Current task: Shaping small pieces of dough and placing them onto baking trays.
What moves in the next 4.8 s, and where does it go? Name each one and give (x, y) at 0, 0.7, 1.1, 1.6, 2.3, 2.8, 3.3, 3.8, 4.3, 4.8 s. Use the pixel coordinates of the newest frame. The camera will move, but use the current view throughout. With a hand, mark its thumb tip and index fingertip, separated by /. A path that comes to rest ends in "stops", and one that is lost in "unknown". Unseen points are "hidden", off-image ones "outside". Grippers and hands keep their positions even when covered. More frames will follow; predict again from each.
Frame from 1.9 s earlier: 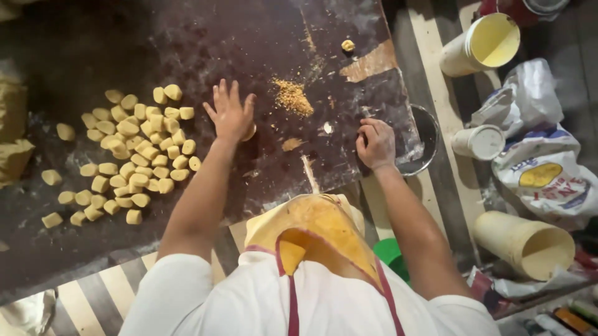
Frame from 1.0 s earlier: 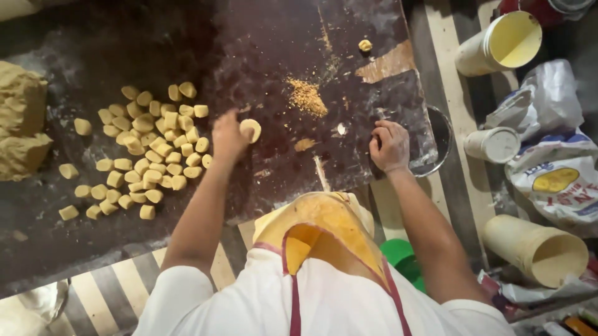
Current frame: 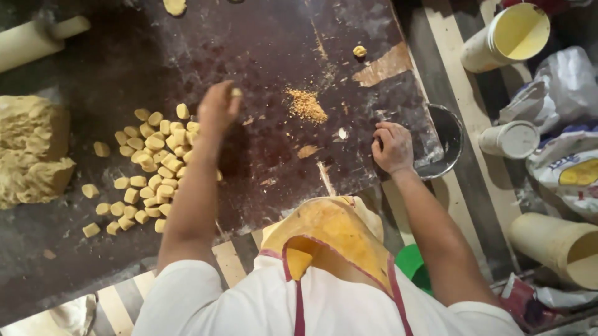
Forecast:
small yellow dough piece: (235, 93) (261, 142) (260, 145) (259, 148) (274, 165) (275, 162) (256, 101) hidden hidden hidden
small yellow dough piece: (193, 127) (193, 127) (193, 127) (193, 127) (193, 127) (193, 127) (193, 127) (228, 137) (258, 146) (287, 119)
left hand: (238, 96)/(234, 86) (267, 145)/(258, 132) (264, 115)/(246, 95) (261, 115)/(239, 99) (263, 122)/(258, 112) (270, 146)/(261, 133) (251, 105)/(245, 93) (225, 130)/(226, 123) (267, 148)/(258, 136) (289, 125)/(284, 112)

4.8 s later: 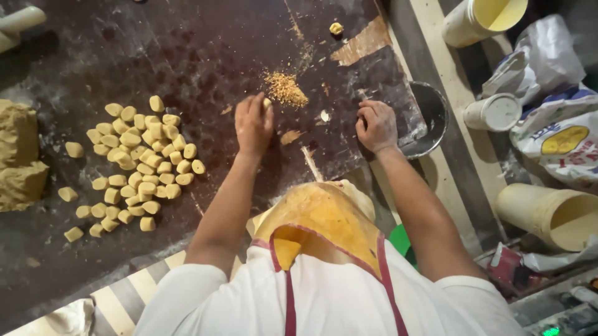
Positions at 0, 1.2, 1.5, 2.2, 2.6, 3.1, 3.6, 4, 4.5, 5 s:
small yellow dough piece: (267, 103) (255, 140) (239, 106) (190, 0) outside outside outside stops
small yellow dough piece: (156, 104) (156, 104) (156, 104) (156, 104) (157, 104) (189, 115) (221, 127) (247, 136) (246, 129) (249, 130)
left hand: (271, 111)/(264, 96) (252, 102)/(230, 82) (253, 106)/(233, 89) (193, 59)/(183, 46) (168, 108)/(145, 87) (250, 122)/(250, 110) (282, 101)/(280, 87) (248, 128)/(234, 117) (247, 97)/(224, 80) (245, 115)/(231, 104)

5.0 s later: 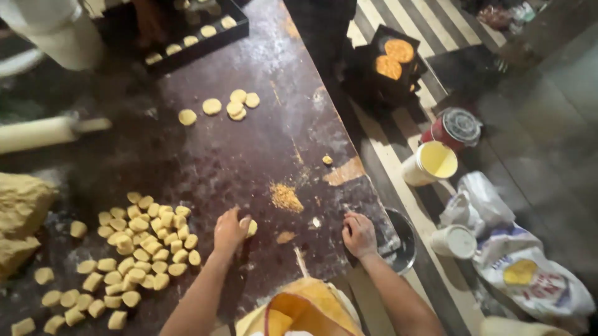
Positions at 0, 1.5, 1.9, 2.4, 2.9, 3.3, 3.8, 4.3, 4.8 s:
small yellow dough piece: hidden hidden hidden (259, 235) (282, 208) (265, 235) (262, 238) (259, 242) (256, 245)
left hand: (248, 215)/(238, 205) (178, 220)/(167, 212) (180, 227)/(164, 220) (269, 247)/(263, 228) (282, 210)/(278, 198) (267, 237)/(263, 226) (264, 218)/(250, 200) (258, 219)/(250, 203) (248, 220)/(240, 213)

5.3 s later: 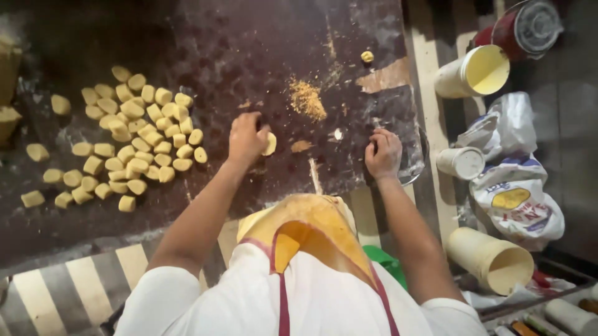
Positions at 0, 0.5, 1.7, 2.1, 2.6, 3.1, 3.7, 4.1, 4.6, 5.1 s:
small yellow dough piece: (269, 144) (282, 140) outside outside hidden hidden hidden hidden hidden hidden
bunch of yellow dough pieces: (140, 133) (140, 133) (148, 135) (184, 129) (171, 146) stops
small yellow dough piece: hidden hidden hidden hidden (183, 106) (207, 135) (235, 168) stops
small yellow dough piece: hidden hidden hidden hidden (255, 123) (289, 148) (303, 168) (308, 167) (321, 170) (291, 177)
left hand: (266, 126)/(257, 113) (283, 131)/(285, 117) (86, 89)/(76, 80) (161, 85)/(172, 77) (191, 105)/(185, 95) (243, 171)/(243, 159) (296, 177)/(293, 172) (306, 175)/(302, 172) (307, 184)/(301, 185) (297, 187)/(279, 176)
right hand: (372, 147)/(372, 142) (372, 149)/(372, 144) (153, 107)/(160, 84) (162, 84)/(166, 69) (251, 127)/(252, 115) (295, 143)/(294, 139) (306, 169)/(304, 160) (311, 171)/(309, 161) (326, 166)/(321, 162) (297, 176)/(288, 152)

